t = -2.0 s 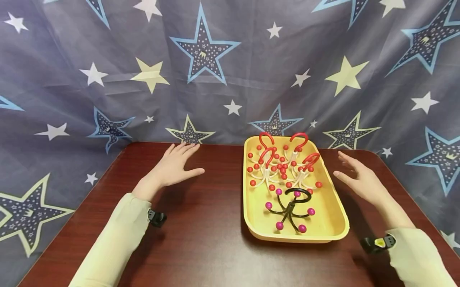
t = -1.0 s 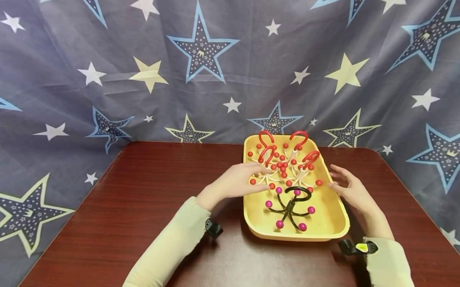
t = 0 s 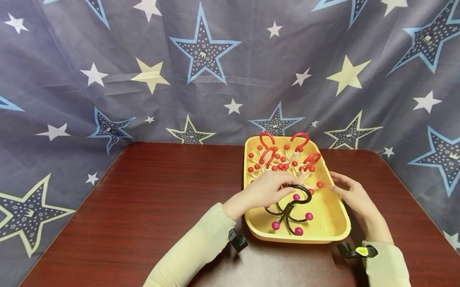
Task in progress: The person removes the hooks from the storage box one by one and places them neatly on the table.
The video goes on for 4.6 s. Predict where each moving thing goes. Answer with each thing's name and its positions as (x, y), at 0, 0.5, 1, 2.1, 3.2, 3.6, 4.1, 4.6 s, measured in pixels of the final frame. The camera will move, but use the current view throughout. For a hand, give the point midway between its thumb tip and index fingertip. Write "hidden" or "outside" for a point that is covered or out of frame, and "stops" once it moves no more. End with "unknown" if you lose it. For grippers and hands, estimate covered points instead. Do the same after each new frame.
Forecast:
black hook with pink ball tips: (289, 208) (283, 195) (249, 177) (225, 159) stops
left hand: (294, 187) (284, 172) (249, 151) (219, 137) (233, 138) (257, 145) (265, 152) (266, 151)

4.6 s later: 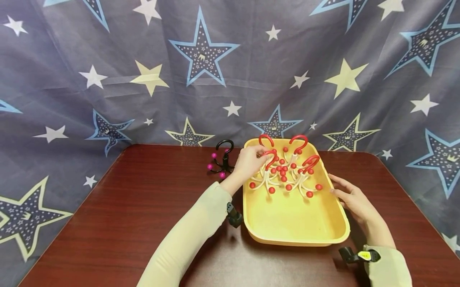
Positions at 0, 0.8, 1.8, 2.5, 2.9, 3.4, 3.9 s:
red and white multi-prong hook: (266, 175) (259, 166) (211, 162) (193, 157) (193, 158) (195, 161) (195, 161)
left hand: (265, 153) (258, 141) (207, 140) (185, 136) (186, 138) (189, 142) (198, 134)

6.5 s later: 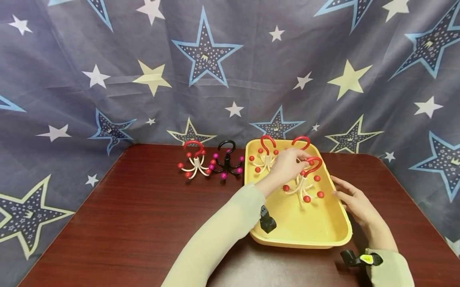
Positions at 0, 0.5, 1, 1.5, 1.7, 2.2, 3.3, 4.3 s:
red and white multi-prong hook: (303, 181) (291, 177) (272, 168) (254, 170) (245, 170) (228, 173) (222, 183) (219, 174)
left hand: (305, 159) (291, 152) (268, 144) (249, 144) (239, 145) (220, 150) (209, 163) (255, 144)

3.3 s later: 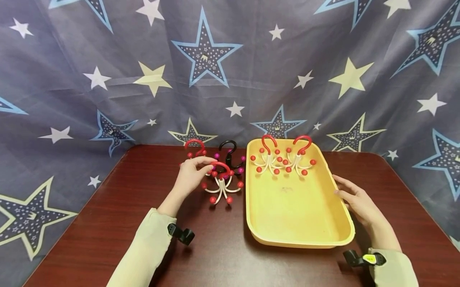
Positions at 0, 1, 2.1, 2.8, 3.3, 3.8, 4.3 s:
red and white multi-prong hook: (270, 159) (270, 159) (270, 159) (268, 160) (254, 148) (206, 144) (184, 166)
left hand: (210, 163) (256, 143) (266, 139) (265, 140) (250, 120) (197, 111) (174, 139)

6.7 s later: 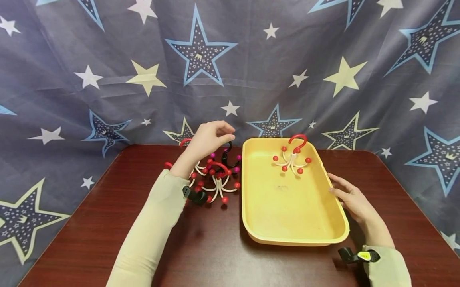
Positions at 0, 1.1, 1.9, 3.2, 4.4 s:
red and white multi-prong hook: (293, 158) (293, 158) (292, 157) (282, 155) (224, 192)
left hand: (230, 135) (286, 133) (293, 138) (283, 131) (217, 166)

